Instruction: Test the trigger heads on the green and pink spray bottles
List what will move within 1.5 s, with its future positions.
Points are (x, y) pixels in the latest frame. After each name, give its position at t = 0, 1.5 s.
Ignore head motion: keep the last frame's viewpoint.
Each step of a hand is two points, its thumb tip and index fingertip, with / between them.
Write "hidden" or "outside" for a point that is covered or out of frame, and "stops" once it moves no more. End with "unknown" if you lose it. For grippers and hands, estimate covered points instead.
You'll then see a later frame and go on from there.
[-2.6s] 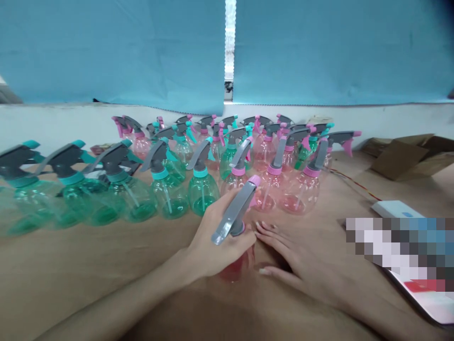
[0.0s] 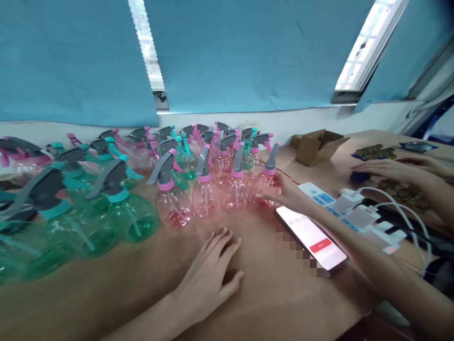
left hand: (238, 274)/(242, 242) outside
right hand: (260, 193)/(262, 173) outside

